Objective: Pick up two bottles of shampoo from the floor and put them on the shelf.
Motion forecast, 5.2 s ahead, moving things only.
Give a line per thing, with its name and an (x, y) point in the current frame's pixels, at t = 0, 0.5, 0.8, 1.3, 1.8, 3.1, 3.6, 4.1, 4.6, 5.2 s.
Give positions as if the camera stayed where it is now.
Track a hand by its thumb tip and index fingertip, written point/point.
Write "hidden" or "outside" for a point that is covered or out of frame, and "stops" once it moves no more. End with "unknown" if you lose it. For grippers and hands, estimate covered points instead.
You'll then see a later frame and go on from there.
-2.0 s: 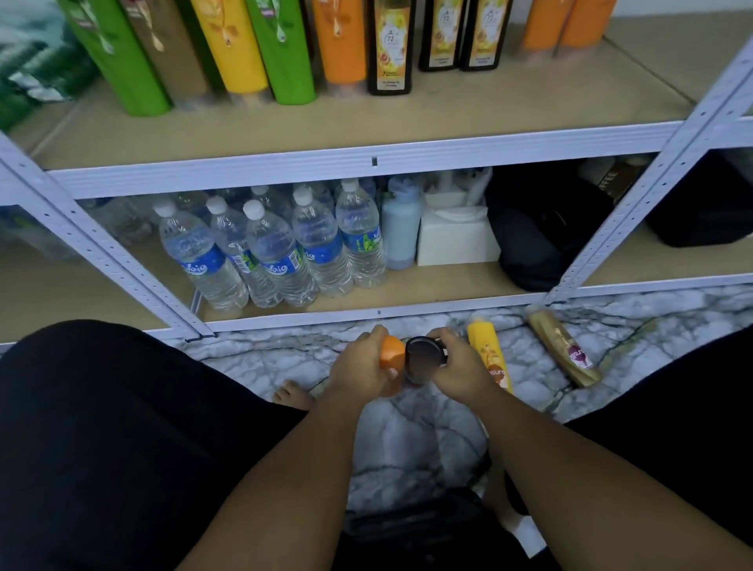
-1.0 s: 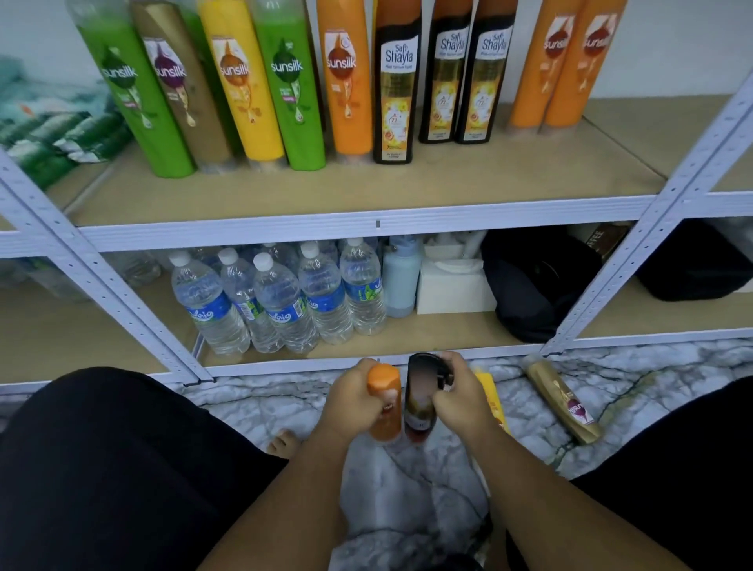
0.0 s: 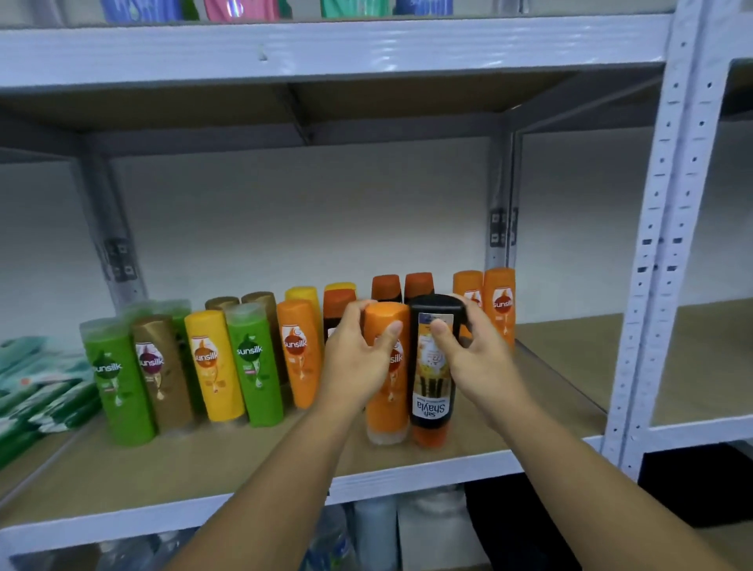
small orange Sunsilk bottle: (387, 372) (392, 364) (388, 364) (392, 350) (391, 343) (390, 350) stops
black Safi Shayla bottle: (433, 370) (433, 360) (431, 361) (431, 346) stops
left hand: (397, 318)/(377, 296) (406, 359)/(375, 318) (401, 416)/(378, 363) (403, 392)/(387, 372) (401, 383)/(381, 363) (411, 503)/(409, 468) outside outside outside outside
right hand: (433, 318)/(437, 293) (422, 338)/(430, 311) (425, 408)/(426, 367) (429, 389)/(437, 356) (431, 388)/(438, 355) (435, 524)/(437, 476) outside outside outside outside

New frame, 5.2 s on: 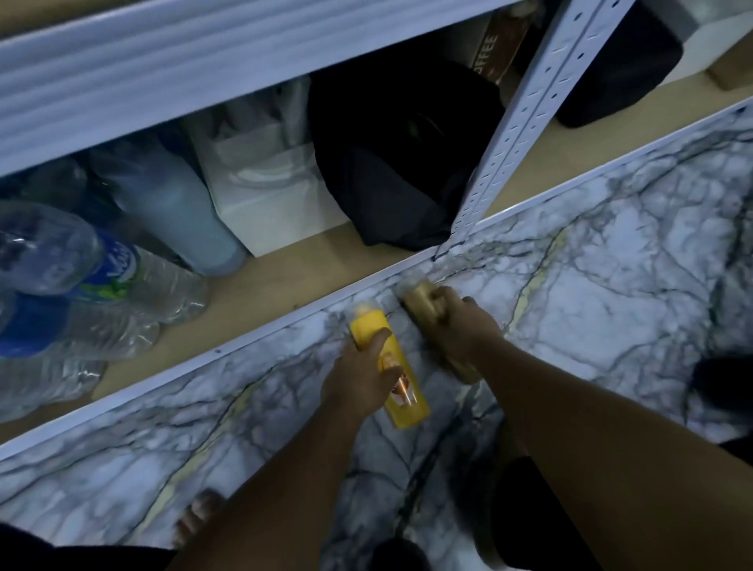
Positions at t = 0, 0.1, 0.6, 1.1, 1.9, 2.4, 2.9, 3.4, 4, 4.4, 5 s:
small yellow Sunsilk bottle: (389, 366) (386, 369) (341, 396) (329, 402) (276, 438) (263, 511) (267, 507) (251, 503) outside hidden hidden
small gold Sunsilk bottle: (435, 324) (423, 339) (374, 383) (374, 381) (352, 424) (326, 482) (324, 483) (310, 482) (124, 484) hidden hidden
left hand: (398, 368)/(387, 329) (390, 373)/(380, 333) (362, 406)/(301, 356) (355, 424)/(313, 400) (278, 434)/(244, 390) (274, 500)/(262, 456) (281, 510)/(267, 452) (266, 491)/(253, 450) (96, 393)/outside unknown
right hand: (435, 325)/(434, 294) (419, 333)/(424, 304) (371, 399)/(379, 341) (367, 410)/(393, 388) (365, 422)/(386, 383) (324, 477)/(336, 414) (331, 480)/(334, 432) (325, 476)/(318, 417) (178, 364)/(204, 249) unknown

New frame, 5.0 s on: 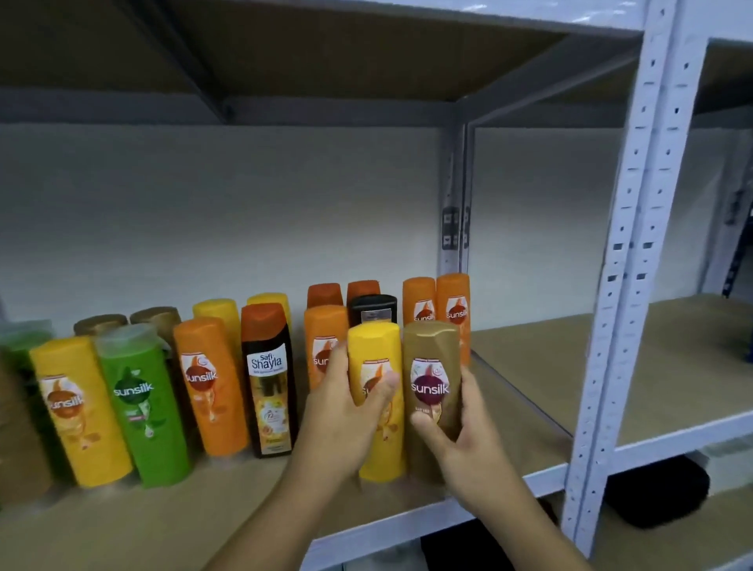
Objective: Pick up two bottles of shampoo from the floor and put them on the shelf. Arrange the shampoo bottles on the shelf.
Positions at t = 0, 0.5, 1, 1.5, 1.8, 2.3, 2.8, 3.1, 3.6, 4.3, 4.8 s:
small yellow Sunsilk bottle: (379, 401) (399, 388) (430, 371) (428, 357) (427, 355) (430, 352) stops
small gold Sunsilk bottle: (432, 398) (447, 382) (471, 364) (464, 352) (463, 349) (465, 347) (470, 341) stops
left hand: (397, 373)/(371, 338) (422, 455)/(395, 400) (440, 435)/(420, 413) (437, 410)/(420, 396) (435, 405)/(414, 385) (441, 417)/(418, 380) (350, 528)/(350, 483) outside/(227, 532) (222, 536)/(214, 511) (219, 538)/(218, 505) (156, 519)/(156, 505)
right hand: (409, 415)/(437, 361) (429, 445)/(446, 404) (461, 420)/(483, 380) (460, 402)/(473, 369) (461, 397)/(469, 367) (461, 414)/(475, 378) (391, 507)/(396, 489) (289, 563)/(299, 516) (263, 530)/(286, 485) (283, 520)/(292, 486) (242, 491)/(268, 504)

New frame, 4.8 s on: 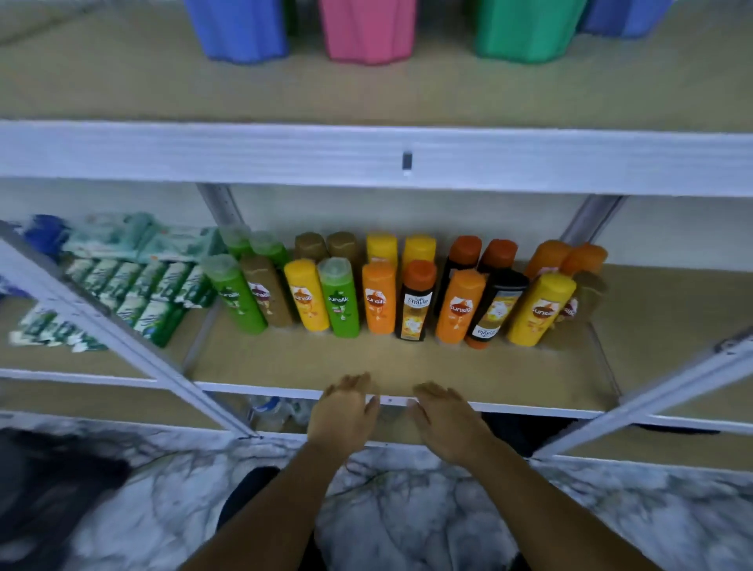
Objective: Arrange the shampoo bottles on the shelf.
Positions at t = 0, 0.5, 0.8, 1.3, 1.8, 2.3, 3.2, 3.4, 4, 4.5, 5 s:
blue Sunsilk pump bottle: (238, 28) (238, 28) (238, 28) (238, 28) (238, 28) (238, 28) outside outside outside outside outside
left hand: (373, 395)/(364, 377) (256, 330)/(261, 274) (13, 189)/(90, 145) (2, 28)/(47, 48) (132, 56)/(140, 48) (162, 56)/(166, 32) outside outside outside outside (92, 22)/outside
right hand: (413, 399)/(418, 395) (364, 320)/(356, 278) (85, 185)/(157, 144) outside (201, 2)/outside (210, 5)/outside (223, 25)/outside (225, 27)/outside (222, 26)/outside (222, 22)/outside (207, 19)/outside

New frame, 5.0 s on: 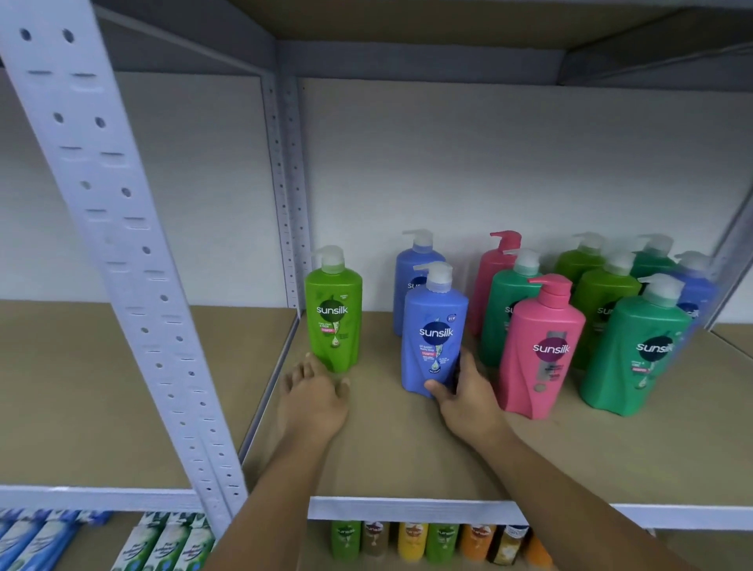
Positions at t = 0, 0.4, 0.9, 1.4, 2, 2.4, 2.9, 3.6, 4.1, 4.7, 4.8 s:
blue Sunsilk pump bottle: (433, 337) (422, 319) (424, 318) (424, 316) (415, 307) stops
blue Sunsilk pump bottle: (694, 299) (694, 299) (694, 299) (694, 299) (694, 299) (694, 299) (694, 299) (688, 318) (750, 370) (705, 432) (667, 433)
left hand: (344, 376)/(308, 352) (354, 394)/(328, 381) (354, 395)/(327, 389) (354, 401)/(343, 413) (496, 448)/(480, 429) (620, 479)/(610, 444) (664, 453)/(608, 409) (642, 446)/(596, 399) (641, 446)/(597, 403) (570, 475)/(560, 438) (539, 475)/(525, 436)
right hand: (429, 384)/(446, 349) (419, 363)/(434, 342) (428, 361)/(439, 341) (427, 361)/(436, 343) (529, 462)/(525, 420) (658, 482)/(652, 452) (690, 404)/(706, 383) (650, 356)/(672, 341) (698, 414)/(727, 398) (649, 480)/(684, 453) (618, 481)/(650, 453)

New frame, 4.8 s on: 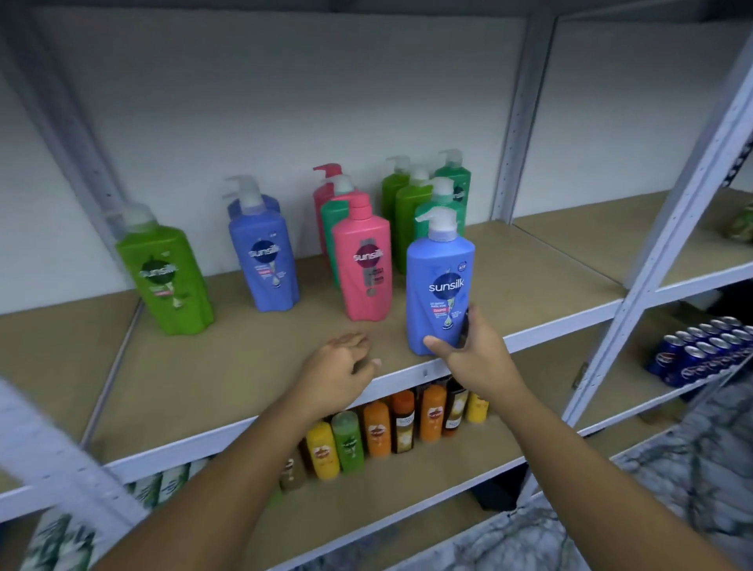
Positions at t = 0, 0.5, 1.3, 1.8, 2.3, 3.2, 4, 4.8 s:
blue Sunsilk pump bottle: (439, 292) (302, 306) (272, 287) stops
left hand: (374, 358)/(366, 334) (247, 378)/(231, 353) (241, 365)/(223, 342) (240, 364)/(224, 339) (240, 363)/(224, 340) (258, 386)/(257, 363) (344, 363)/(338, 340) (348, 343)/(337, 323)
right hand: (424, 341)/(445, 315) (297, 360)/(327, 328) (279, 345)/(298, 301) (277, 338)/(301, 298) (277, 337)/(303, 302) (312, 372)/(320, 343) (384, 224)/(383, 210) (341, 198)/(333, 182)

